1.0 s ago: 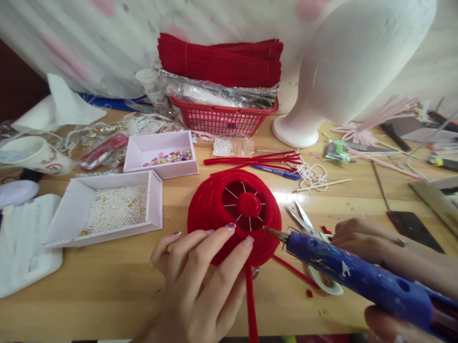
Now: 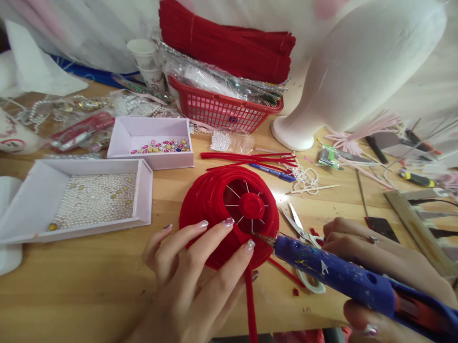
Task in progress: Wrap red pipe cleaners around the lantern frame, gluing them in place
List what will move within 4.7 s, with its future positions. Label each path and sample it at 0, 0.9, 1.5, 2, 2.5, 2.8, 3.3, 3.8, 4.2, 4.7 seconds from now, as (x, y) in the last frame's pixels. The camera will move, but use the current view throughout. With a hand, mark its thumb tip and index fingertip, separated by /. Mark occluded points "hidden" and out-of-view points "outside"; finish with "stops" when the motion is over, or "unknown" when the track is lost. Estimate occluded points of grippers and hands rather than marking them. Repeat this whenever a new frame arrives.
red pipe-cleaner lantern: (229, 216) (229, 217) (230, 220) (224, 220) (217, 221) (218, 221) (228, 221) (237, 222) (241, 220) (241, 221)
blue hot glue gun: (351, 280) (353, 270) (367, 244) (372, 235) stops
long red pipe cleaner: (250, 291) (248, 293) (270, 295) (275, 303) (270, 249) (263, 233) (277, 218) (290, 198) (281, 179) (274, 182)
left hand: (225, 261)/(247, 246) (224, 259)/(247, 246) (231, 255)/(234, 238) (231, 260)/(234, 251) (228, 264)/(236, 257) (228, 261)/(236, 256) (227, 250)/(239, 225) (223, 246)/(243, 230) stops
right hand: (348, 314)/(320, 270) (334, 292)/(318, 259) unknown

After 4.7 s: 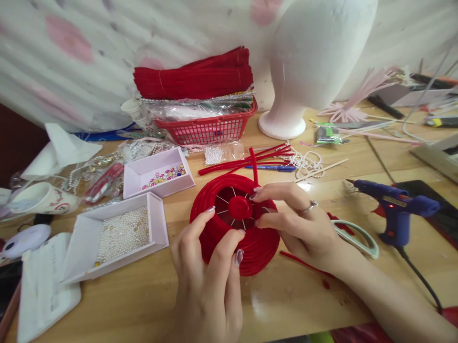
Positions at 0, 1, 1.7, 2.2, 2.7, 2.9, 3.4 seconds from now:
red pipe-cleaner lantern: (235, 224) (236, 224) (239, 225) (234, 230) (235, 221) (235, 219) (214, 242)
long red pipe cleaner: (255, 181) (268, 174) (268, 178) (278, 180) (292, 176) (287, 174) (280, 224)
left hand: (224, 251)/(240, 232) (223, 249)/(224, 221) (231, 257)/(207, 226) (235, 255)/(201, 227) (206, 256)/(197, 229) (205, 258)/(201, 233) (198, 270)/(193, 244)
right hand: (272, 215)/(257, 224) (272, 217)/(257, 225) (272, 217)/(255, 223) (263, 240)/(256, 231) (270, 224)/(263, 213) (265, 220)/(260, 214) (245, 250)/(231, 250)

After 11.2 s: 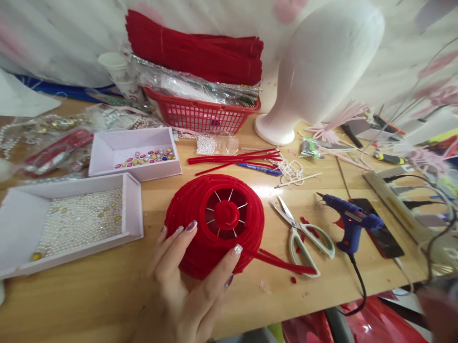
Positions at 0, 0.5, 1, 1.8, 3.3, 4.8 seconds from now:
long red pipe cleaner: (279, 263) (257, 257) (263, 211) (264, 196) (258, 184) (263, 194)
left hand: (207, 268)/(234, 254) (211, 266)/(234, 253) (207, 266)/(199, 233) (194, 257)/(201, 237) (192, 257)/(198, 240) (193, 227)/(203, 222)

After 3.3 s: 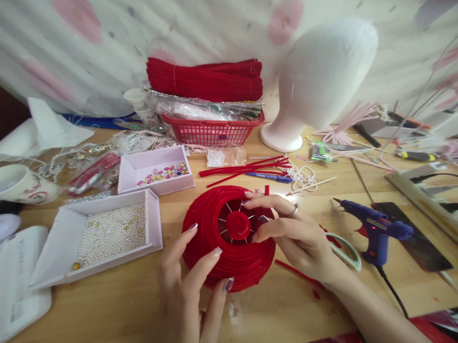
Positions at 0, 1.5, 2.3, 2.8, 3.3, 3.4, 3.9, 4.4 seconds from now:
red pipe-cleaner lantern: (229, 237) (232, 243) (234, 251) (236, 251) (241, 256) (241, 255) (238, 244) (242, 254)
long red pipe cleaner: (267, 194) (273, 204) (275, 207) (272, 207) (269, 206) (272, 199) (275, 201) (288, 213)
left hand: (209, 267)/(214, 249) (209, 237)/(218, 233) (139, 244)/(164, 268) (178, 256)/(185, 269) (229, 236)/(245, 232) (237, 248)/(250, 237) (224, 266)/(198, 205) (278, 215)/(288, 211)
right hand: (271, 225)/(256, 243) (272, 225)/(252, 244) (269, 227)/(252, 244) (270, 225)/(256, 236) (263, 222)/(266, 197) (265, 222)/(265, 203) (275, 226)/(268, 210) (294, 221)/(284, 198)

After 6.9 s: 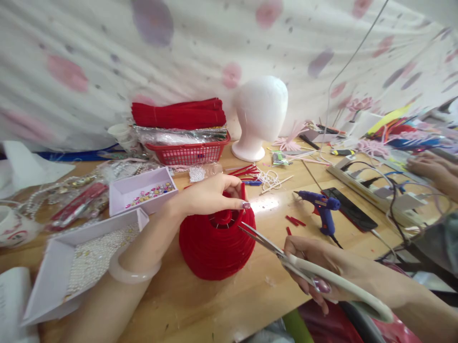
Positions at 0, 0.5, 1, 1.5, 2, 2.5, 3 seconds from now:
white-handled scissors: (309, 269) (298, 270) (299, 270) (290, 270) (285, 271) (284, 272) (308, 241)
left hand: (248, 208)/(244, 207) (249, 210)/(242, 206) (250, 210)/(243, 207) (251, 210)/(245, 206) (252, 210)/(245, 207) (253, 204)/(248, 204) (252, 174)/(247, 157)
right hand: (313, 295)/(300, 280) (286, 287)/(289, 275) (290, 288)/(291, 275) (277, 289)/(284, 274) (270, 291)/(278, 272) (273, 292)/(277, 274) (293, 246)/(306, 246)

